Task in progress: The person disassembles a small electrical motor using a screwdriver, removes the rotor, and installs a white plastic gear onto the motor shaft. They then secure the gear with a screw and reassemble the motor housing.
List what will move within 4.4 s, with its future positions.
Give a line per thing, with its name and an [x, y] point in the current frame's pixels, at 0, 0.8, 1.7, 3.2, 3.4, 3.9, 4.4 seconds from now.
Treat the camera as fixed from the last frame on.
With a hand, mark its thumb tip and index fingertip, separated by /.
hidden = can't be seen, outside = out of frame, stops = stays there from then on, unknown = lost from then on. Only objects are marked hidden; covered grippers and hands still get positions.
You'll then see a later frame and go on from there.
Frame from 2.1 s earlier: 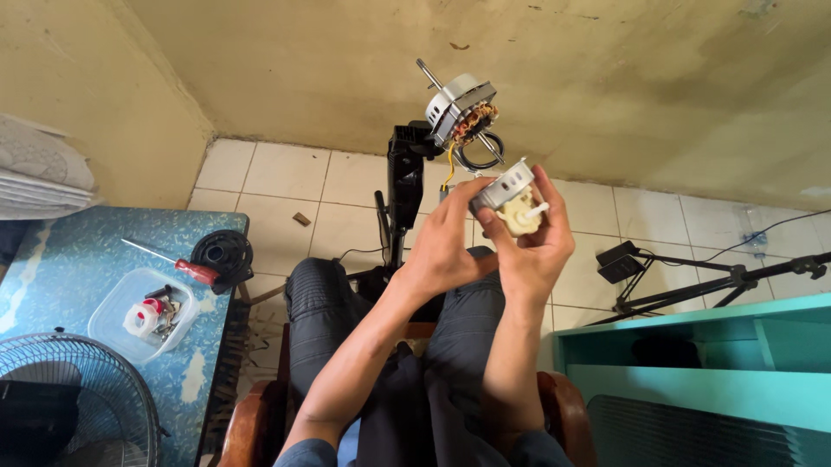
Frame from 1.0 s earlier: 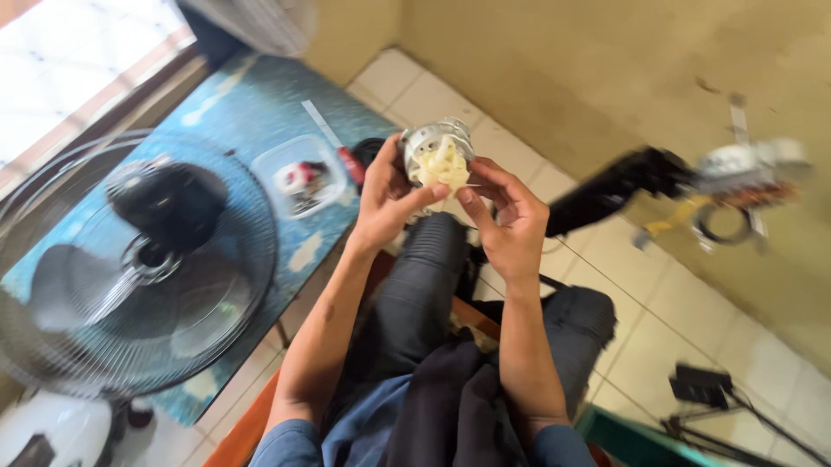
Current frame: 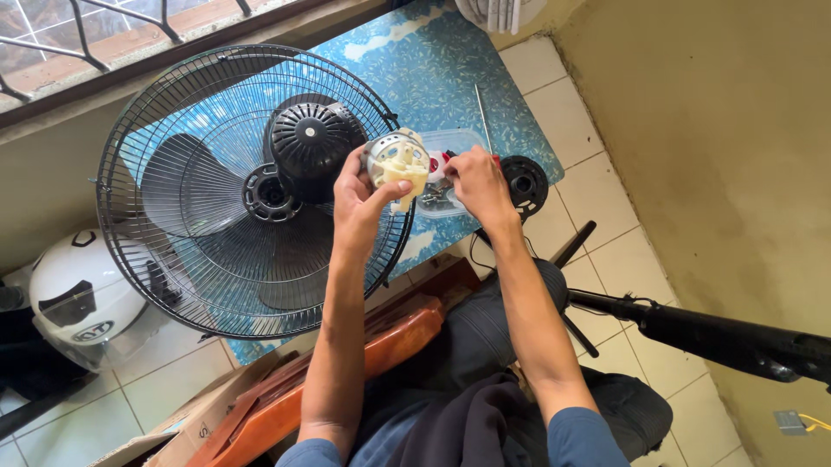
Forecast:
silver motor end housing with cream plastic gearbox: [397, 165] [420, 167] [437, 175] [434, 168] [433, 169] [436, 172] [422, 163]
red-handled screwdriver: [491, 148] [491, 148] [491, 148] [491, 148] [491, 148] [489, 146] [525, 169]
left hand: [405, 184]/[386, 143] [428, 184]/[411, 148] [449, 203]/[436, 154] [445, 188]/[429, 151] [442, 191]/[429, 152] [439, 192]/[432, 155] [440, 187]/[417, 148]
right hand: [451, 172]/[446, 171] [450, 175]/[451, 172] [462, 177]/[466, 163] [494, 158]/[504, 150] [496, 150]/[497, 163] [486, 152]/[495, 151] [537, 172]/[526, 162]

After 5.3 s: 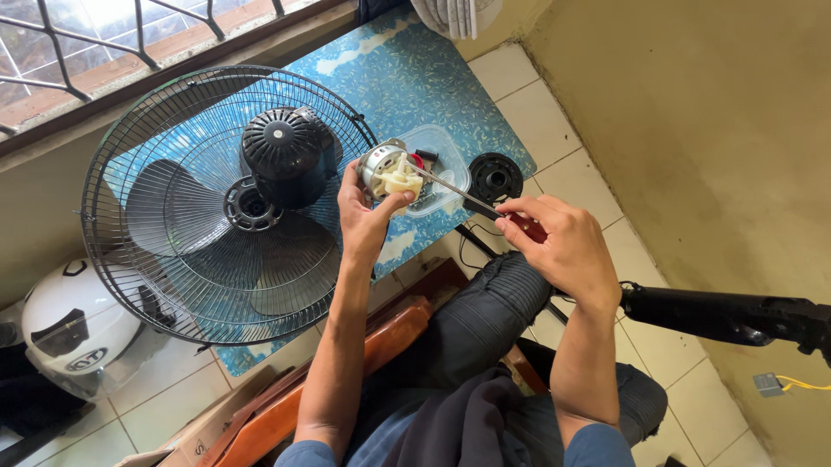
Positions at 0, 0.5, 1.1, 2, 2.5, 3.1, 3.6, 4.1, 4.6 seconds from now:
silver motor end housing with cream plastic gearbox: [390, 173] [396, 170] [405, 166] [402, 166] [402, 166] [397, 173] [404, 175] [403, 175] [369, 160]
red-handled screwdriver: [491, 209] [505, 212] [526, 209] [530, 223] [528, 233] [518, 233] [520, 225] [508, 213] [508, 139]
left hand: [411, 194]/[384, 158] [422, 186]/[386, 159] [429, 182]/[394, 151] [430, 181]/[390, 152] [428, 182]/[390, 151] [423, 187]/[384, 159] [426, 190]/[389, 160] [420, 197]/[393, 157] [399, 176]/[359, 149]
right hand: [500, 223]/[500, 207] [503, 226]/[513, 207] [515, 224]/[526, 202] [517, 219]/[523, 197] [509, 221]/[519, 209] [504, 224]/[515, 202] [510, 219]/[516, 201] [521, 213]/[509, 225] [510, 175]/[516, 176]

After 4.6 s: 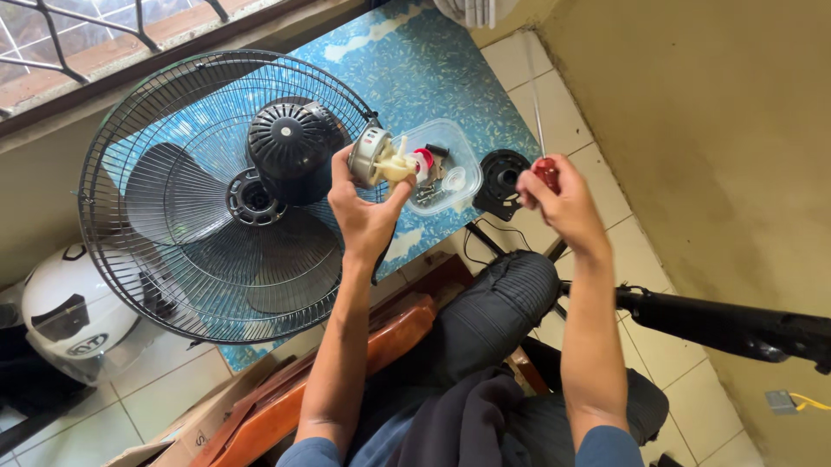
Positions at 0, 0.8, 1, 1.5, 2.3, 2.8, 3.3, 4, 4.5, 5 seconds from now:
silver motor end housing with cream plastic gearbox: [380, 158] [387, 173] [390, 172] [392, 172] [391, 173] [384, 174] [387, 174] [390, 174] [400, 172] [405, 174]
red-handled screwdriver: [543, 156] [467, 115] [468, 136] [444, 135] stops
round black plastic cover: [504, 180] [504, 180] [504, 180] [504, 180] [489, 141] stops
small metal screw: hidden hidden hidden hidden hidden hidden hidden hidden [441, 158] [432, 175]
left hand: [411, 175]/[371, 146] [405, 181]/[381, 158] [409, 181]/[386, 160] [408, 177]/[386, 158] [405, 178]/[384, 159] [401, 178]/[379, 161] [402, 179]/[381, 160] [403, 177]/[384, 160] [406, 172]/[393, 157] [398, 168]/[398, 158]
right hand: [523, 178]/[530, 179] [481, 143]/[488, 139] [476, 161]/[483, 155] [476, 160]/[482, 149] [478, 163]/[475, 144] [436, 177]/[418, 173] [425, 170]/[423, 158] [431, 168]/[432, 162] [446, 167]/[445, 152] [439, 177]/[436, 167]

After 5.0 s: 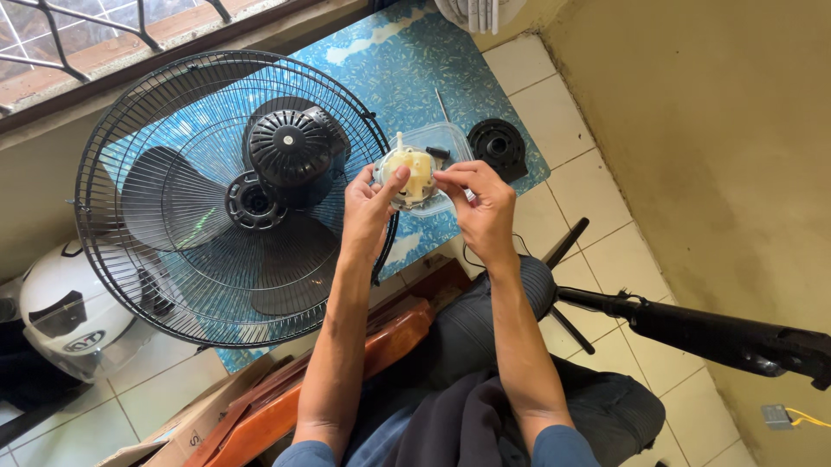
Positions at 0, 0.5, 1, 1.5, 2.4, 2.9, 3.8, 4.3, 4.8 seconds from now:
red-handled screwdriver: [454, 143] [454, 143] [454, 143] [454, 143] [454, 143] [454, 143] [456, 160] [566, 130] [555, 209]
right hand: [440, 180]/[438, 170] [434, 185]/[436, 172] [436, 188]/[434, 176] [440, 191]/[437, 180] [445, 198]/[433, 181] [474, 157]/[475, 146] [469, 191]/[482, 171] [616, 162]/[633, 135] [601, 198]/[613, 159]

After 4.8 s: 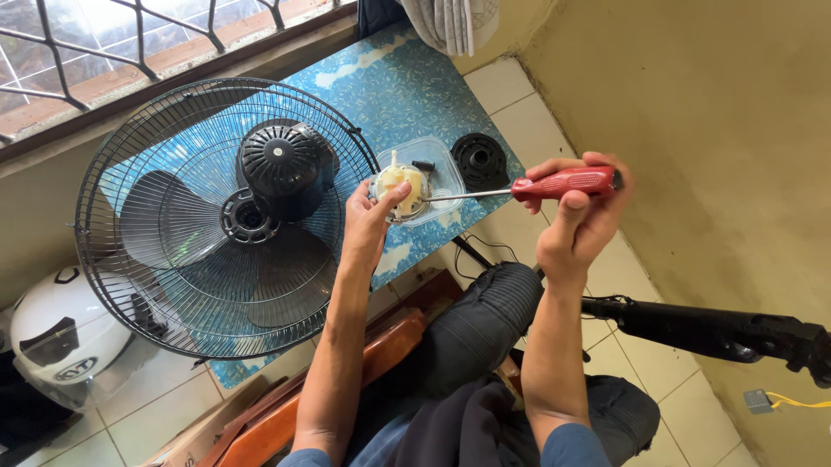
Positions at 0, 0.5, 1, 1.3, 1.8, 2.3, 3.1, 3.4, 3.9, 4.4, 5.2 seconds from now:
red-handled screwdriver: [513, 191] [492, 187] [462, 179] [458, 177] [461, 174] [463, 172] [460, 168] [467, 174] [454, 168] [448, 165] [474, 162]
right hand: [576, 197]/[586, 161] [539, 188]/[561, 152] [481, 183]/[525, 138] [477, 183]/[524, 131] [478, 184]/[533, 125] [477, 181]/[542, 124] [482, 177]/[524, 117] [471, 179]/[541, 123] [470, 177]/[534, 104] [491, 168]/[530, 121] [493, 167]/[571, 121]

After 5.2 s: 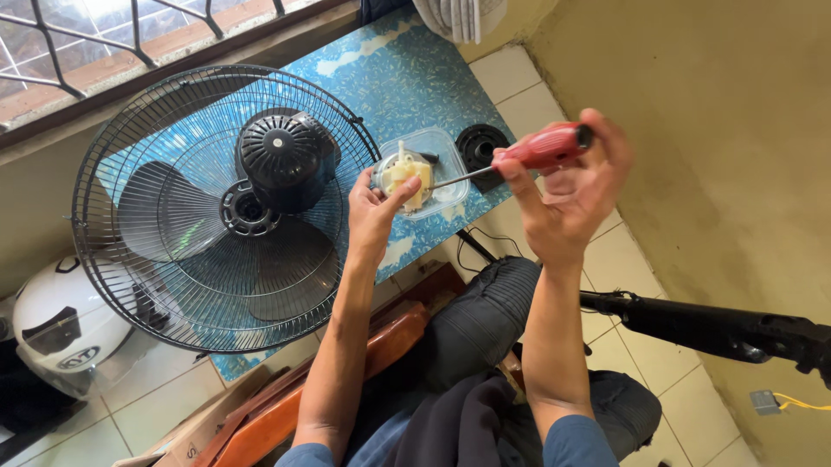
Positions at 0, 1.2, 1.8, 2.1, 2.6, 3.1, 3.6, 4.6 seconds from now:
red-handled screwdriver: [500, 165] [488, 193] [453, 194] [470, 193] [467, 196] [476, 194] [476, 199] [459, 196]
left hand: [413, 183]/[397, 163] [406, 195]/[379, 168] [414, 202]/[385, 169] [413, 203]/[385, 169] [413, 207]/[388, 167] [370, 192]/[384, 165] [376, 187]/[392, 169] [380, 179]/[393, 164]
right hand: [503, 163]/[587, 117] [462, 188]/[469, 169] [430, 194]/[428, 174] [437, 185]/[444, 174] [432, 191]/[440, 184] [444, 186]/[447, 184] [449, 185]/[446, 177] [438, 172]/[433, 168]

